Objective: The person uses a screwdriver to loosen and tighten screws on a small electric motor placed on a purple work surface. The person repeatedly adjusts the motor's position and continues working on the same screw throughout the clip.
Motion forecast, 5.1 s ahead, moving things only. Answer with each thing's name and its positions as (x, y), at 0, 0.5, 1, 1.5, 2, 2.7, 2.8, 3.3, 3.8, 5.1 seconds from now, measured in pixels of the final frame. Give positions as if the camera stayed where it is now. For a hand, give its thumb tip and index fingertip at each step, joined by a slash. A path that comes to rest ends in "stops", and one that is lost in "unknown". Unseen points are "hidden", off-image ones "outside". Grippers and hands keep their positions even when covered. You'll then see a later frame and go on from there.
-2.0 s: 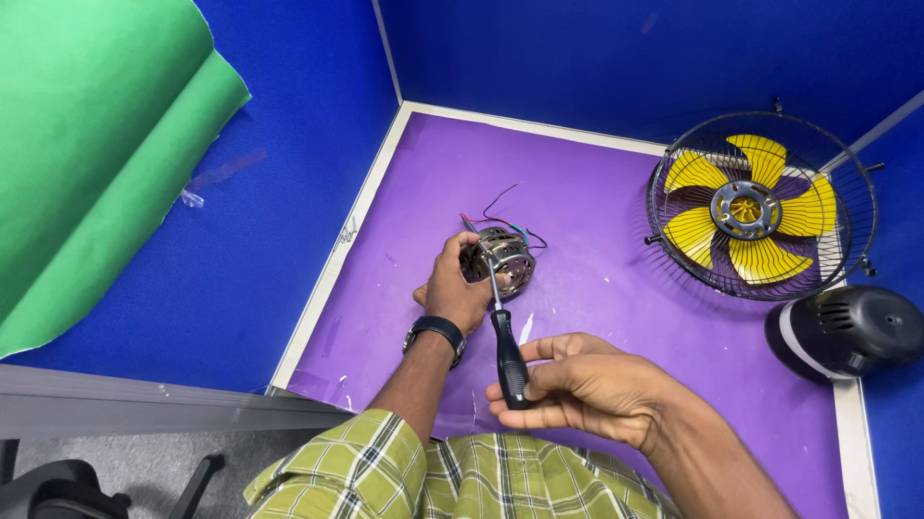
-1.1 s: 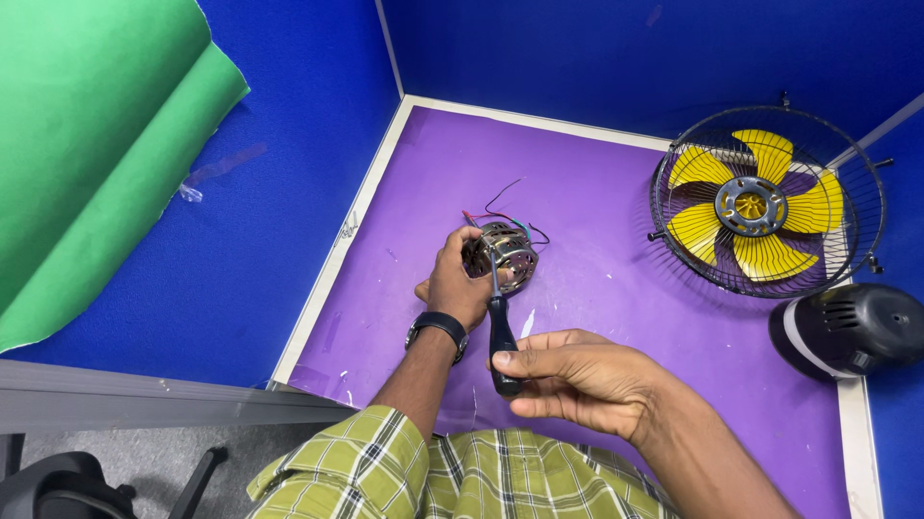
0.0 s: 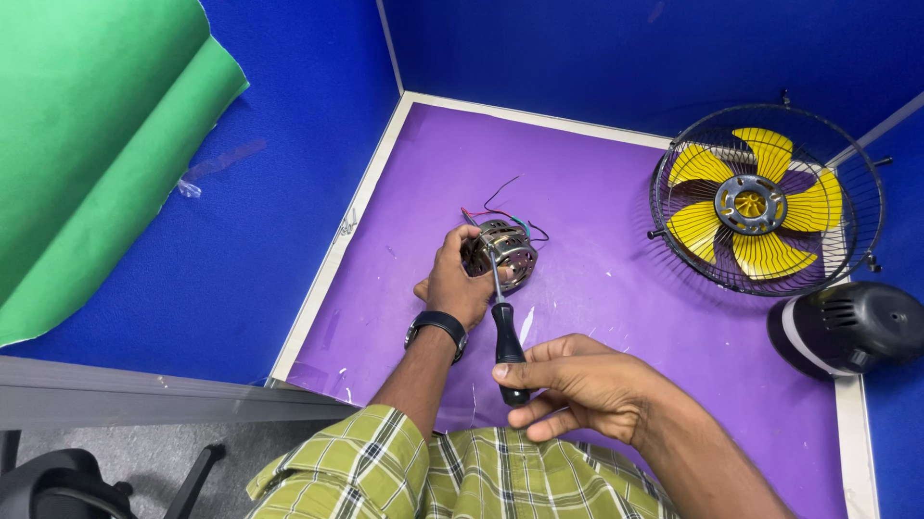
right hand: (503, 369)/(514, 383) (503, 372)/(532, 366) (536, 342)/(531, 375) (520, 358)/(533, 376) (525, 335)/(520, 352) (527, 367)/(505, 349) (520, 376)/(498, 348) (502, 377)/(512, 375) (525, 362)/(517, 375) (536, 366)/(514, 375)

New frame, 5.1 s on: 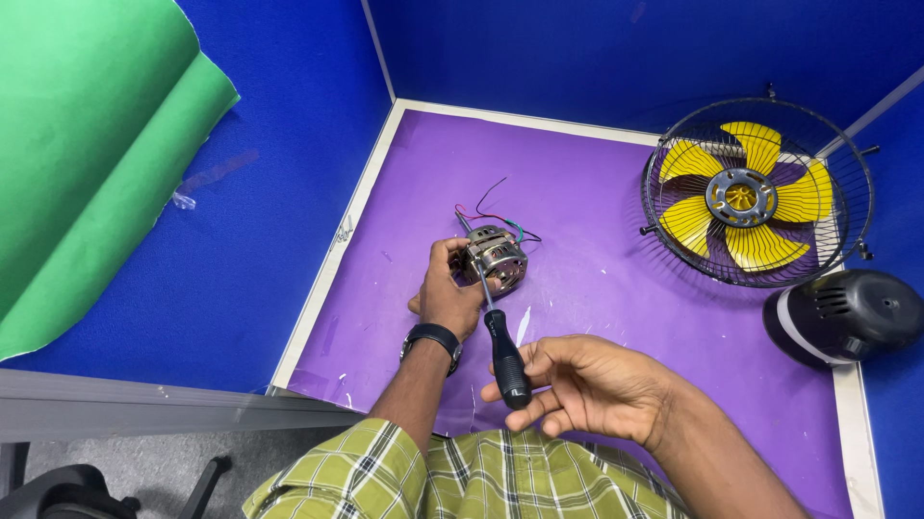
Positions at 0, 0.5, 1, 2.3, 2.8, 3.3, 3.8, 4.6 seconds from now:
right hand: (532, 365)/(510, 375) (512, 358)/(514, 373) (508, 358)/(532, 371) (513, 348)/(526, 371) (513, 374)/(509, 385) (525, 354)/(522, 376) (514, 378)/(507, 390) (510, 335)/(513, 375)

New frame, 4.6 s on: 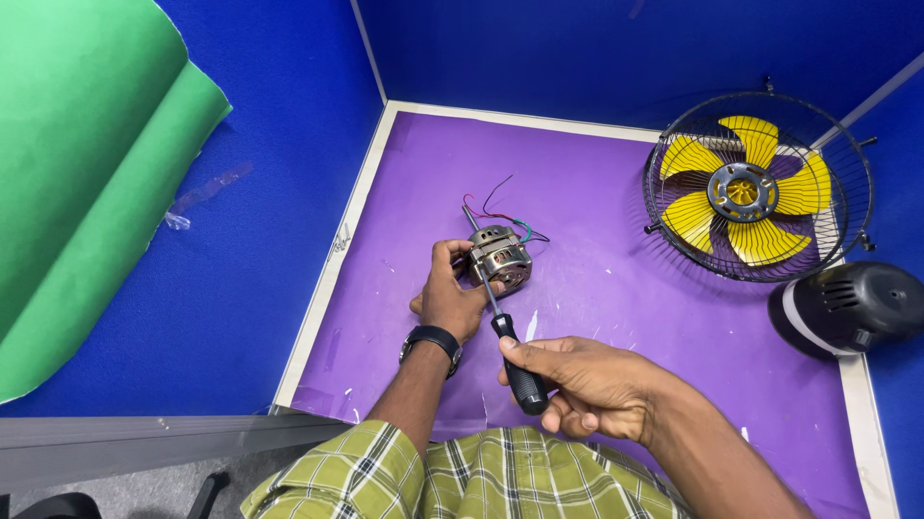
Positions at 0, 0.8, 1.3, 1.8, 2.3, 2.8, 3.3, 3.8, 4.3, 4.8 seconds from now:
right hand: (514, 341)/(519, 381) (514, 377)/(510, 386) (526, 365)/(523, 384) (519, 379)/(512, 391) (528, 375)/(517, 386) (516, 351)/(529, 372) (517, 373)/(510, 388) (519, 360)/(524, 377) (533, 366)/(523, 380) (515, 370)/(514, 385)

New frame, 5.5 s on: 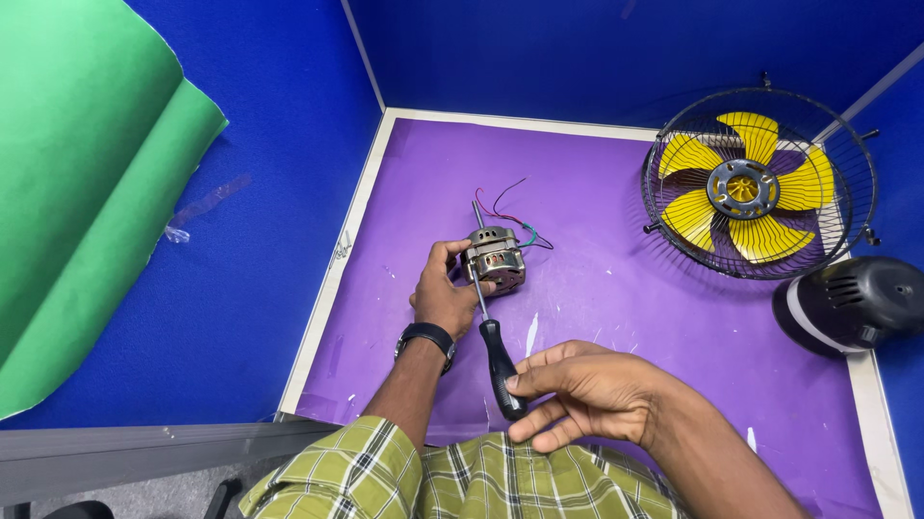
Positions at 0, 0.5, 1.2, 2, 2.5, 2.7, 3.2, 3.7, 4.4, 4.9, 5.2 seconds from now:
right hand: (513, 380)/(513, 392) (513, 383)/(514, 389) (507, 381)/(511, 388) (524, 377)/(503, 388) (504, 355)/(519, 371) (530, 350)/(516, 369) (514, 355)/(516, 373) (528, 362)/(502, 378) (540, 348)/(504, 363) (517, 383)/(493, 367) (506, 369)/(496, 370)

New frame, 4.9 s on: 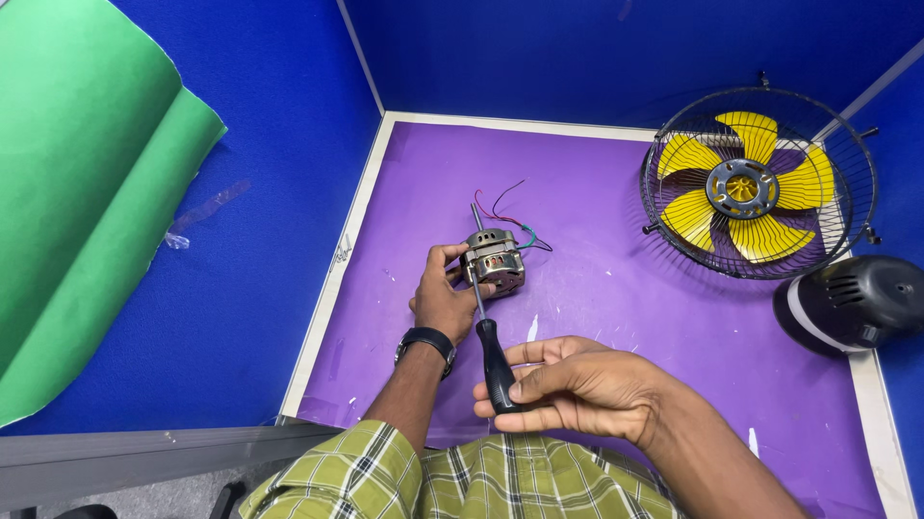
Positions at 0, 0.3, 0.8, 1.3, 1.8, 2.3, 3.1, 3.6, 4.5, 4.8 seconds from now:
right hand: (517, 386)/(493, 370) (506, 372)/(496, 373) (515, 377)/(498, 380) (522, 371)/(493, 379) (505, 361)/(502, 374) (511, 343)/(515, 376) (507, 363)/(523, 378) (520, 376)/(501, 391) (513, 378)/(495, 384) (506, 357)/(513, 370)

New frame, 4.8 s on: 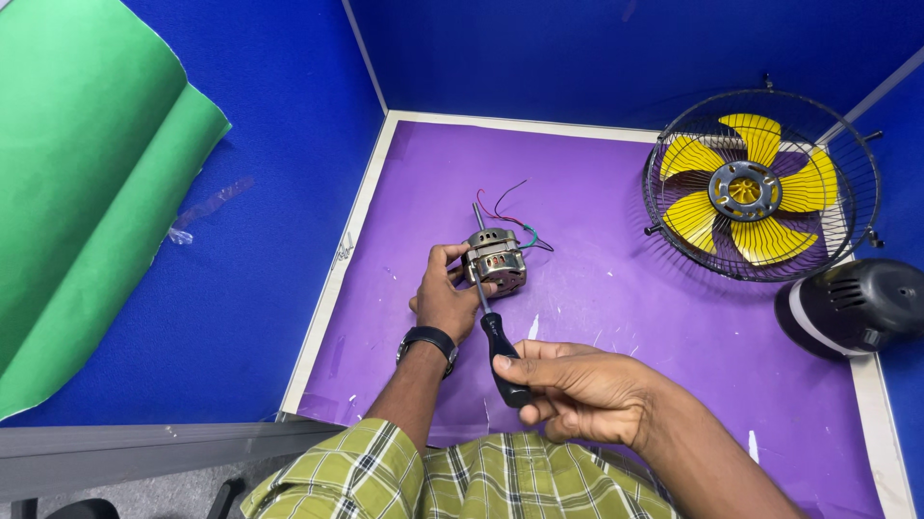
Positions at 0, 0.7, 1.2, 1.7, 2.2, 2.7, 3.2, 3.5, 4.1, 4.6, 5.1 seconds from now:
black-handled screwdriver: (494, 329) (485, 333) (496, 330) (489, 332) (498, 323) (511, 327) (536, 324) (533, 327) (518, 312) (459, 268) (450, 260)
left hand: (497, 292)/(466, 252) (496, 292)/(466, 252) (497, 291)/(467, 252) (498, 292)/(468, 253) (499, 291)/(468, 253) (499, 297)/(470, 255) (497, 294)/(468, 257) (494, 296)/(463, 258) (465, 265)/(460, 249) (465, 273)/(462, 265) (464, 273)/(462, 265)
right hand: (507, 356)/(514, 369) (514, 375)/(491, 387) (507, 346)/(522, 370) (514, 367)/(503, 385) (523, 347)/(513, 363) (527, 349)/(520, 359) (532, 362)/(536, 365) (506, 336)/(535, 374) (485, 333)/(494, 348) (457, 297)/(466, 283) (453, 291)/(470, 276)

